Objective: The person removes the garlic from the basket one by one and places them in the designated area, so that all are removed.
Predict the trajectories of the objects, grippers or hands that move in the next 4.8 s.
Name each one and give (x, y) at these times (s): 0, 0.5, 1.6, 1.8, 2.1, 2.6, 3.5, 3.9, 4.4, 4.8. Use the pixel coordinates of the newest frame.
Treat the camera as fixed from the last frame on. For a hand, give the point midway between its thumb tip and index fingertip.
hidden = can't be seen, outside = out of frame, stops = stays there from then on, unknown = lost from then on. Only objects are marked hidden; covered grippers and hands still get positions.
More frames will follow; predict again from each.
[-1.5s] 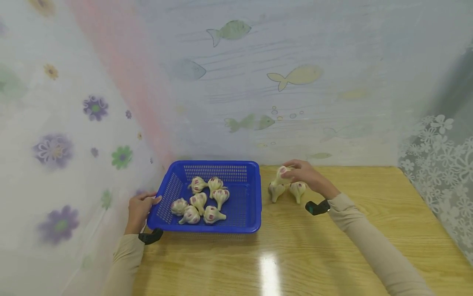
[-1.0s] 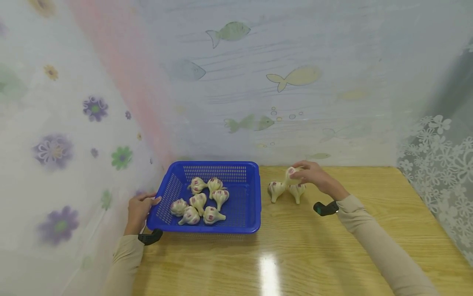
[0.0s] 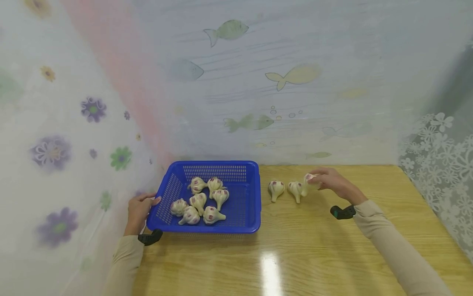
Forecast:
white garlic bulb with purple marks: (309, 181) (316, 184) (316, 190) stops
right hand: (306, 176) (313, 179) (311, 183) (311, 183) (310, 183) (311, 183) (310, 177) (302, 173) (285, 173) (267, 178)

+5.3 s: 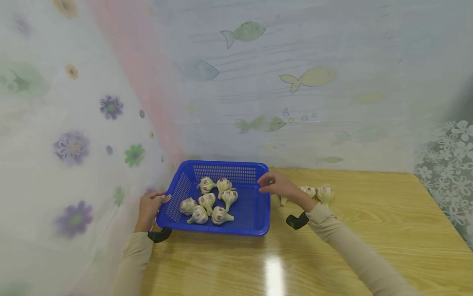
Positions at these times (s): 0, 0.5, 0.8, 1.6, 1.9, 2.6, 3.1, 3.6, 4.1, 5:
white garlic bulb with purple marks: (220, 216) (220, 216) (220, 216) (220, 216) (219, 218) (222, 220) (222, 220) (226, 214) (234, 206) (253, 200)
right hand: (257, 187) (240, 191) (232, 194) (214, 212) (213, 217) (216, 221) (215, 219) (219, 211) (227, 204) (247, 197)

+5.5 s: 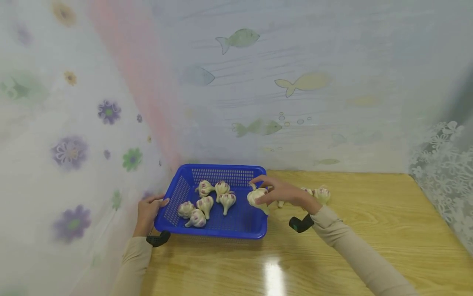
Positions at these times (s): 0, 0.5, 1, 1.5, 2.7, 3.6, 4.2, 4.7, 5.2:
white garlic bulb with purple marks: (258, 198) (267, 194) (276, 192) (287, 191) (314, 191) (328, 193) (334, 195) (339, 195) (342, 195)
right hand: (251, 191) (260, 188) (270, 186) (281, 185) (309, 184) (325, 186) (331, 187) (336, 188) (339, 190)

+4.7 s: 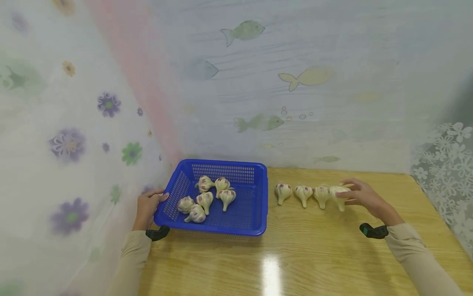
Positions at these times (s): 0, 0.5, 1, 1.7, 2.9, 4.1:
right hand: (337, 188) (340, 189) (340, 190) (343, 189) (326, 172) (277, 174)

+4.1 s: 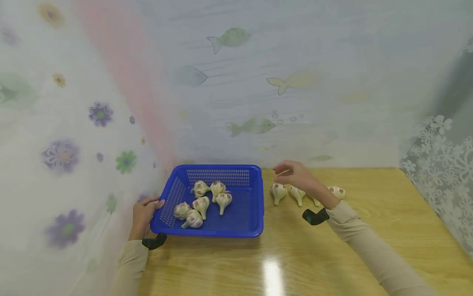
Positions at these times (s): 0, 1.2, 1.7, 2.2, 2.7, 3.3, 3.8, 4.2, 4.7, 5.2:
white garlic bulb with purple marks: (223, 200) (223, 200) (223, 200) (223, 200) (223, 200) (224, 200) (226, 199) (227, 198) (230, 196) (234, 194)
right hand: (272, 175) (242, 185) (235, 188) (229, 189) (223, 192) (220, 198) (222, 198) (223, 195) (226, 193) (231, 190)

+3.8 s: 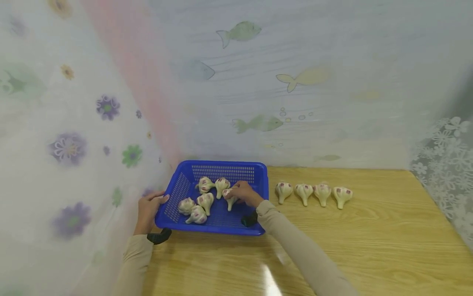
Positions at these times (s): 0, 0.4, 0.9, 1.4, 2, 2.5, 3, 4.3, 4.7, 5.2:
white garlic bulb with purple marks: (231, 197) (232, 195) (235, 194) (239, 192) (249, 188) (256, 185) (265, 185) (286, 191) (294, 191) (304, 192)
right hand: (227, 195) (228, 192) (231, 190) (236, 188) (245, 183) (253, 181) (261, 180) (281, 186) (288, 187) (298, 188)

